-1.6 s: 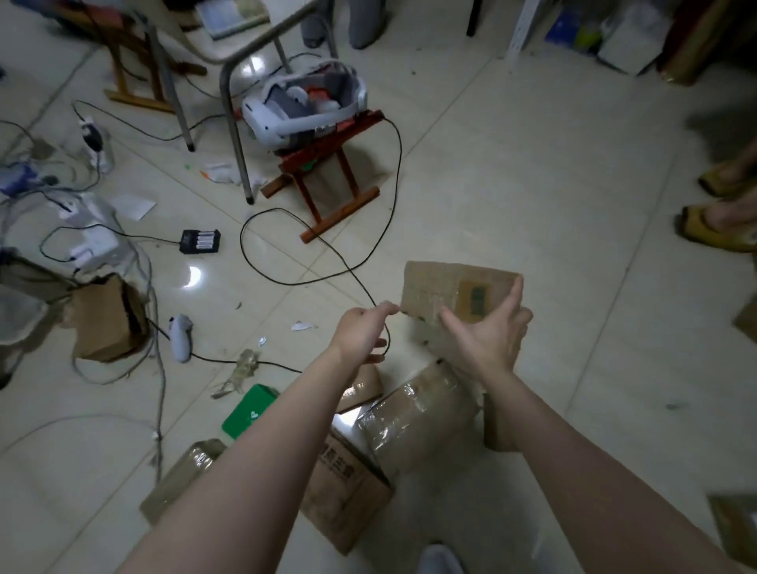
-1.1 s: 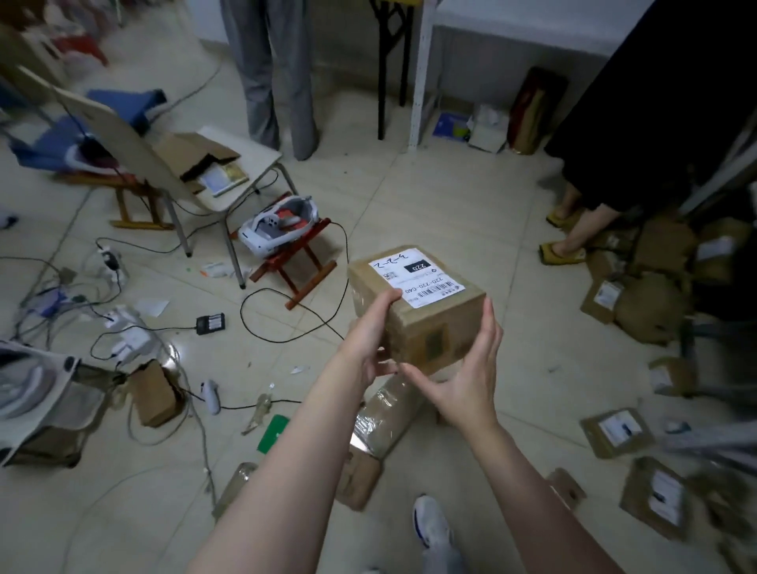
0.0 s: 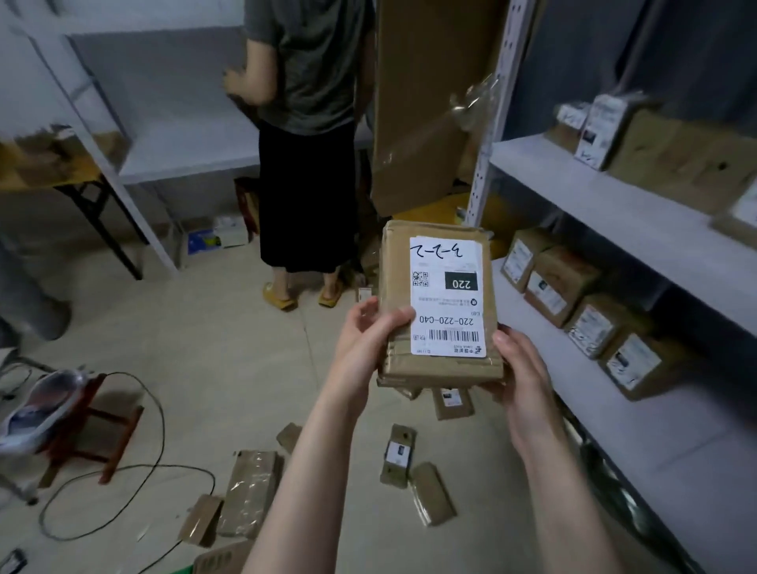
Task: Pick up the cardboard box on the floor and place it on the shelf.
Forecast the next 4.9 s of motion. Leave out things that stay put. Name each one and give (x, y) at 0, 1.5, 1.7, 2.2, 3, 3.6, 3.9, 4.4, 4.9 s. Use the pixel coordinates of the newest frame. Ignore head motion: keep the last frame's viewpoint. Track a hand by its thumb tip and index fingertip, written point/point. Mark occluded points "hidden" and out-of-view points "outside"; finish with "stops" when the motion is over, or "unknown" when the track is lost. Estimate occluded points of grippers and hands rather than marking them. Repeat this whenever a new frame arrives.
cardboard box labelled 3-2-2: (440, 303) outside outside (751, 234) outside outside outside outside outside
left hand: (413, 312)/(387, 300) (729, 264)/(662, 258) (716, 256)/(653, 252) (676, 232)/(646, 231) outside outside outside outside outside
right hand: (489, 334)/(482, 323) outside outside outside outside outside outside outside outside

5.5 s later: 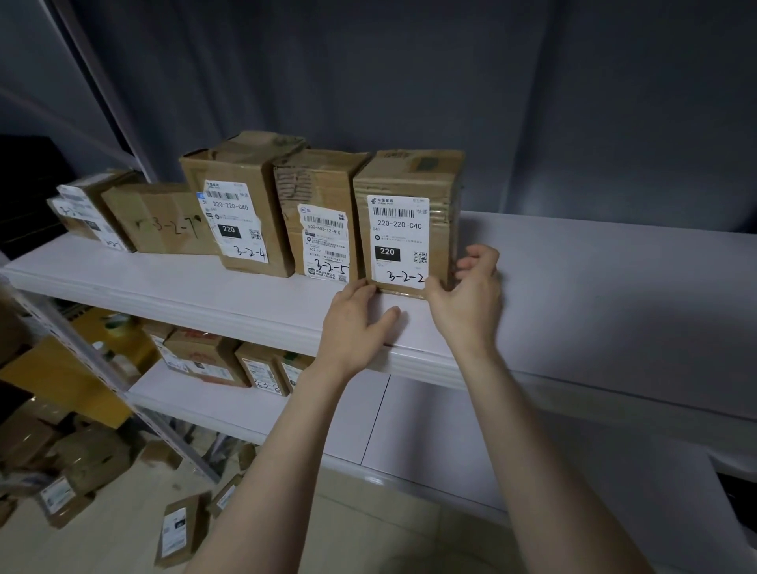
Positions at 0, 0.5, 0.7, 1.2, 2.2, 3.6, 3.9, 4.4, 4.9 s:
left hand: (395, 307)/(375, 288) (387, 305)/(372, 286) (386, 305)/(373, 285) (377, 300)/(371, 285) outside (108, 544)/(87, 545) (148, 549)/(132, 547) (179, 547)/(162, 544) (229, 523)/(217, 522)
right hand: (432, 279)/(467, 252) (435, 274)/(465, 250) (435, 273)/(465, 249) (425, 283)/(439, 258) (93, 570)/(82, 559) (146, 510)/(170, 480) (179, 520)/(200, 481) (204, 538)/(221, 497) (226, 534)/(248, 497)

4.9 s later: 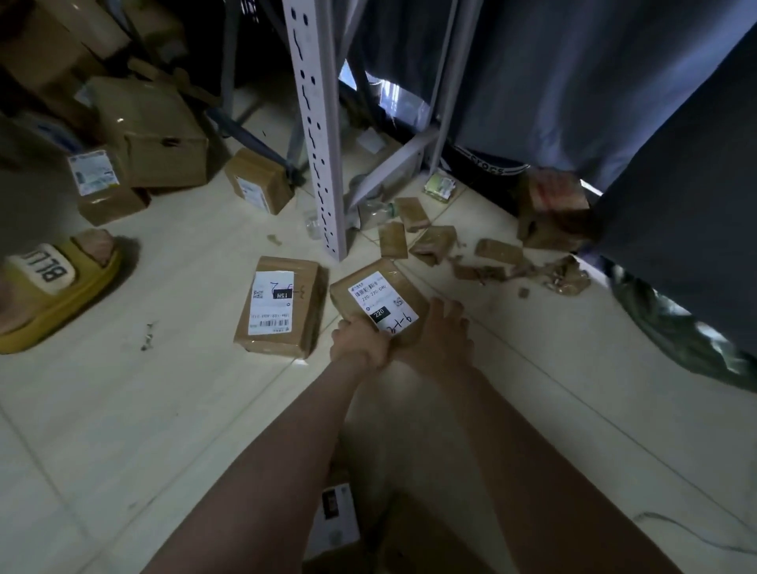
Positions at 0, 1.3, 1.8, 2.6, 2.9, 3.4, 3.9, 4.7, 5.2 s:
cardboard box labelled 3-1-6: (381, 303) (394, 298) (506, 334) hidden hidden hidden hidden hidden hidden
left hand: (386, 330)/(355, 319) (414, 286)/(363, 286) (519, 314)/(466, 309) unknown
right hand: (384, 349)/(432, 301) (396, 315)/(445, 295) (608, 356)/(588, 377) unknown

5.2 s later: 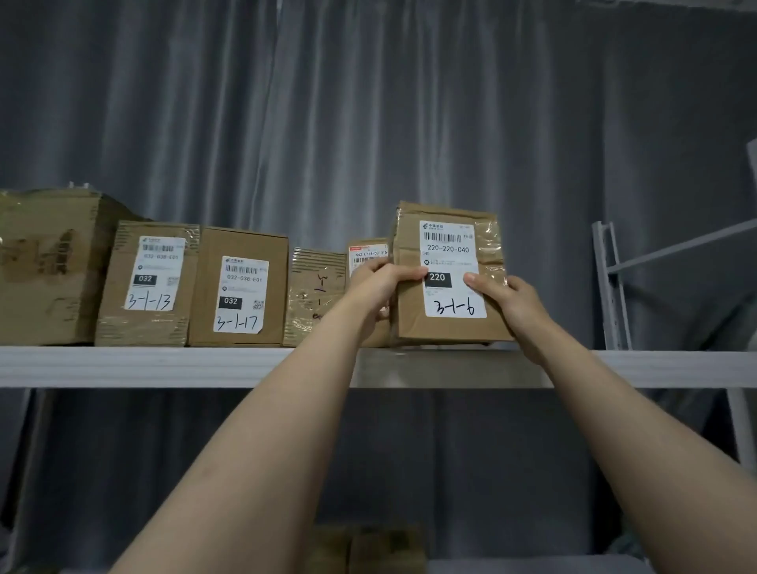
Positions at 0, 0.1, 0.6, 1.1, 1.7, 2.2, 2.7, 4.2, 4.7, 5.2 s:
cardboard box labelled 3-1-6: (451, 276) (464, 281) (462, 287) (446, 295) (443, 297) stops
left hand: (426, 271)/(411, 261) (441, 277)/(416, 263) (457, 316)/(441, 311) (427, 330)/(399, 310) (414, 329)/(410, 323) (414, 329)/(420, 334) (413, 327)/(417, 334) (429, 331)/(427, 333) (452, 324)/(425, 302) (446, 380)/(426, 330)
right hand: (462, 275)/(478, 282) (471, 283)/(487, 285) (477, 287)/(501, 291) (478, 332)/(490, 331) (477, 333)/(496, 332) (482, 330)/(496, 328) (486, 329)/(487, 328) (481, 334)/(477, 335) (486, 314)/(489, 309) (466, 354)/(467, 351)

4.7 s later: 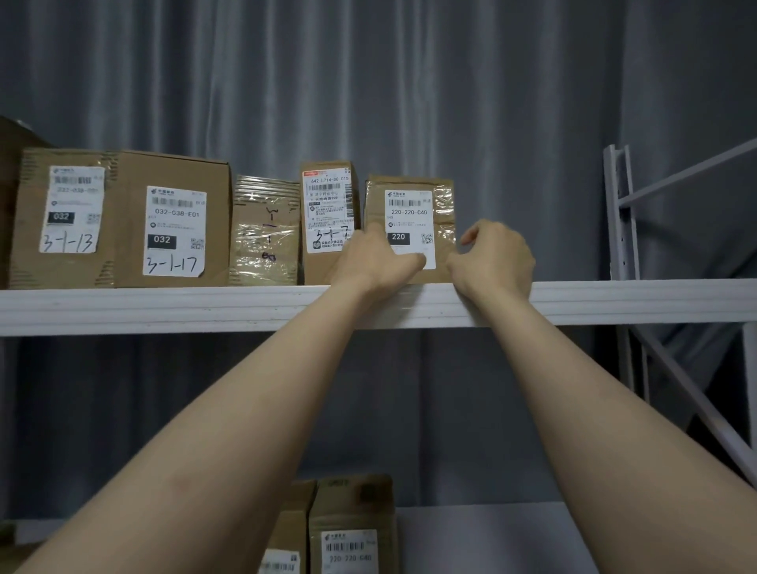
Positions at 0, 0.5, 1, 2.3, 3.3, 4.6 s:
left hand: (417, 255)/(388, 233) (397, 318)/(380, 262) (169, 530)/(204, 405) unknown
right hand: (461, 245)/(466, 239) (426, 287)/(428, 283) (205, 513)/(221, 488) unknown

